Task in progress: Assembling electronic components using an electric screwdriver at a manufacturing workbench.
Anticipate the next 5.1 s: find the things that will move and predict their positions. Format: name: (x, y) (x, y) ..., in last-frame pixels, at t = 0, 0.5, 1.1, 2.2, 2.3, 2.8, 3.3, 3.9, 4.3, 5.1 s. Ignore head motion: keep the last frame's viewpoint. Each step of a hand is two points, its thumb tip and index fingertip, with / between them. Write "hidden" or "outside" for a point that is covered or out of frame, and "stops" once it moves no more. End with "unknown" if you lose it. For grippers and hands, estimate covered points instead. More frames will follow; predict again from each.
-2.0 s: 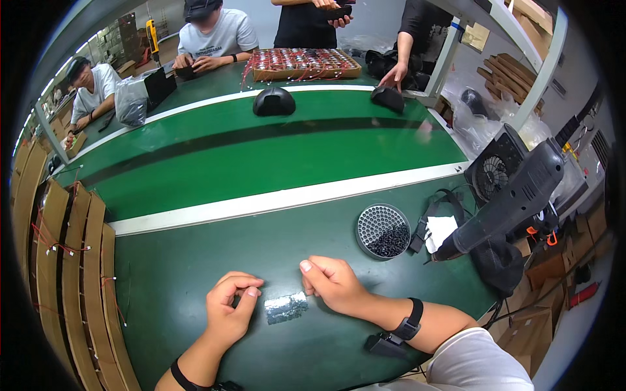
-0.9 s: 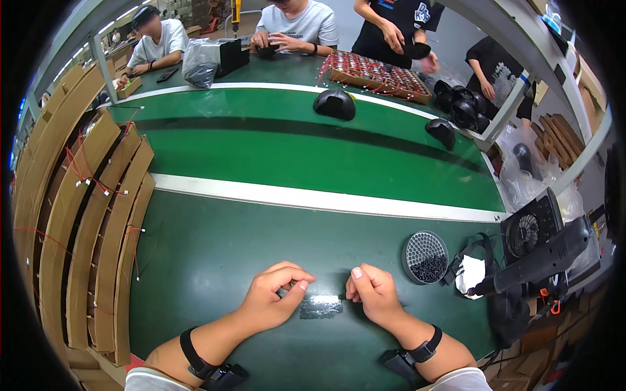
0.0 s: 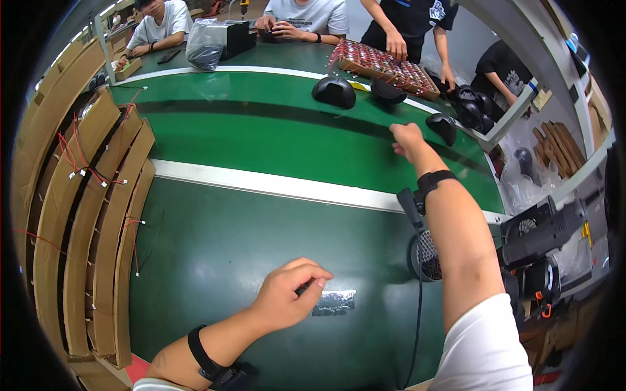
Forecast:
black plastic housing with speaker: (387, 93) (380, 90) (342, 178) (355, 295) (353, 294) (351, 295) (354, 296) (355, 295) (354, 294) (344, 284)
dark gray electric screwdriver: (548, 235) (548, 235) (548, 235) (548, 235) (548, 235) (548, 235) (548, 235) (548, 235) (548, 235) (501, 221)
left hand: (321, 281)/(328, 277) (324, 286)/(332, 284) (294, 258)/(288, 226) (333, 325)/(341, 269) (332, 325)/(343, 271) (336, 325)/(344, 279) (330, 323)/(352, 298) (336, 325)/(351, 303) (332, 326)/(347, 303) (329, 310)/(342, 287)
right hand: (391, 126)/(393, 136) (385, 96)/(396, 91) (367, 177)/(374, 172) (367, 312)/(355, 283) (364, 312)/(354, 282) (362, 311)/(355, 284) (361, 311)/(353, 281) (373, 298)/(356, 280) (511, 385)/(524, 380) (519, 204)/(521, 196)

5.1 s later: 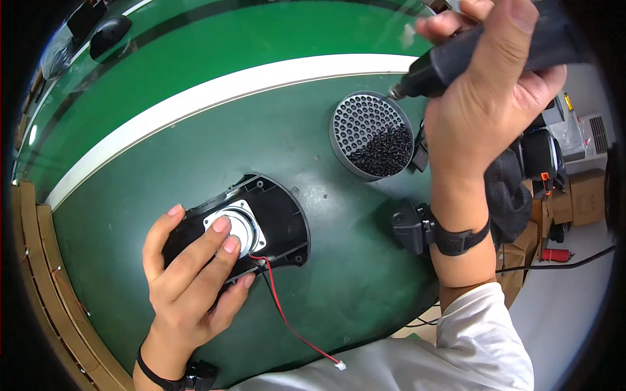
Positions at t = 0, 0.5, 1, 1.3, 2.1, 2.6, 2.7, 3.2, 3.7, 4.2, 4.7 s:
black plastic housing with speaker: (240, 231) (242, 229) (238, 216) (253, 210) (247, 231) (244, 233) (244, 233) (248, 232) (247, 233) (256, 233) (256, 231)
dark gray electric screwdriver: (494, 51) (472, 109) (506, 173) (517, 206) (471, 57) (452, 55) (453, 55) (452, 51) (484, 103) (320, 280) (291, 283)
left hand: (237, 274)/(228, 243) (240, 273)/(231, 240) (223, 249)/(225, 216) (240, 246)/(239, 213) (239, 279)/(235, 243) (235, 283)/(228, 247) (235, 283)/(228, 247) (239, 281)/(232, 246) (246, 283)/(238, 248) (255, 283)/(249, 250) (253, 280)/(248, 249)

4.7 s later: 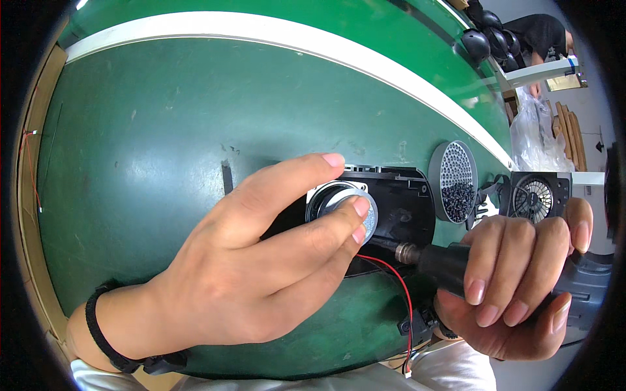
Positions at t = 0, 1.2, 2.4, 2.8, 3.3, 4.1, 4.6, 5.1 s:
black plastic housing with speaker: (352, 218) (355, 221) (332, 220) (345, 220) (352, 225) (340, 216) (331, 213) (341, 216)
dark gray electric screwdriver: (518, 277) (528, 280) (541, 177) (540, 175) (553, 271) (533, 234) (530, 242) (531, 272)
left hand: (307, 269)/(345, 236) (308, 267)/(349, 236) (279, 276)/(307, 237) (290, 277)/(318, 238) (320, 269)/(350, 246) (339, 278)/(349, 264) (326, 277)/(333, 266) (342, 292)/(352, 269)
right hand: (562, 303)/(577, 228) (522, 322)/(565, 226) (541, 147)/(548, 132) (541, 145)/(550, 136) unknown

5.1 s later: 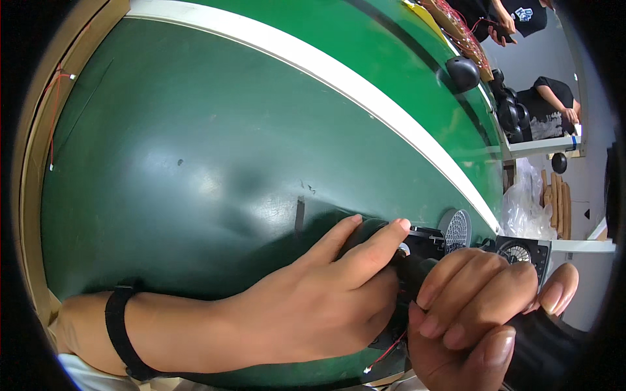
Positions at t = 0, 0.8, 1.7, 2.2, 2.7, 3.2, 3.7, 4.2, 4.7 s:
black plastic housing with speaker: (391, 254) (409, 272) (475, 326) outside outside outside stops
dark gray electric screwdriver: (504, 318) (491, 254) (509, 292) stops
left hand: (366, 314)/(379, 296) (356, 291)/(374, 270) (336, 249)/(388, 196) (301, 173)/(287, 94) (301, 186)/(305, 110) (371, 236)/(365, 200) (377, 274)/(370, 256) (352, 267)/(346, 217) (367, 280)/(379, 240)
right hand: (512, 348)/(572, 282) (524, 257)/(538, 214) (381, 294)/(405, 246) (335, 11)/(367, 16) outside (394, 44)/(398, 45) (406, 56)/(404, 55) (394, 77)/(393, 73) (366, 68)/(371, 63)

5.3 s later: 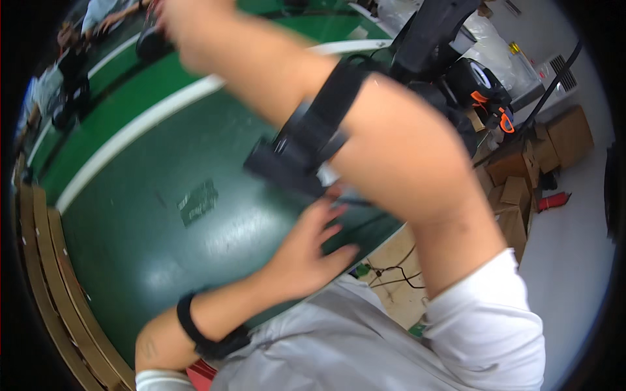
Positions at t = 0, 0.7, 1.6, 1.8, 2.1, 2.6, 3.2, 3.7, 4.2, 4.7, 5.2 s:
left hand: (352, 254)/(335, 192) (368, 289)/(368, 268) (422, 271)/(415, 260) (394, 309)/(382, 312) unknown
right hand: outside (144, 10)/(157, 4) (147, 6)/(155, 7) (210, 46)/(211, 48) (239, 107)/(240, 106) (235, 129)/(236, 125) (205, 110)/(206, 106) (201, 115)/(202, 110) (203, 117)/(204, 113) (200, 122)/(201, 118) (196, 123)/(197, 119)

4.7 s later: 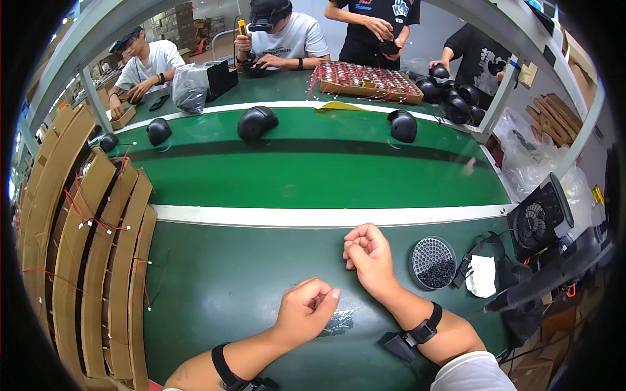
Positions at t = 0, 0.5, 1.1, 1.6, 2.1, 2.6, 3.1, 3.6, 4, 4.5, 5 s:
black plastic housing with speaker: hidden hidden hidden hidden (336, 110) (324, 106) (289, 181) (337, 310) (341, 303) (340, 302) (359, 290)
dark gray electric screwdriver: (548, 277) (548, 277) (548, 277) (548, 277) (548, 277) (548, 277) (548, 277) (548, 277) (548, 277) (548, 277) (494, 225)
left hand: (337, 293)/(330, 302) (335, 291)/(327, 299) (336, 291)/(328, 301) (335, 292)/(328, 301) (340, 289)/(333, 298) (348, 294)/(345, 294) (315, 281)/(315, 280) (324, 332)/(333, 303) (323, 332)/(325, 303) (320, 331)/(322, 303) (324, 318)/(328, 288)
right hand: (345, 242)/(348, 238) (342, 240)/(343, 236) (342, 241)/(343, 237) (341, 240)/(342, 236) (333, 185)/(339, 179) (317, 110)/(335, 102) (332, 179)/(328, 171) (378, 304)/(357, 285) (374, 303)/(360, 279) (452, 353)/(453, 328) (494, 207)/(491, 201)

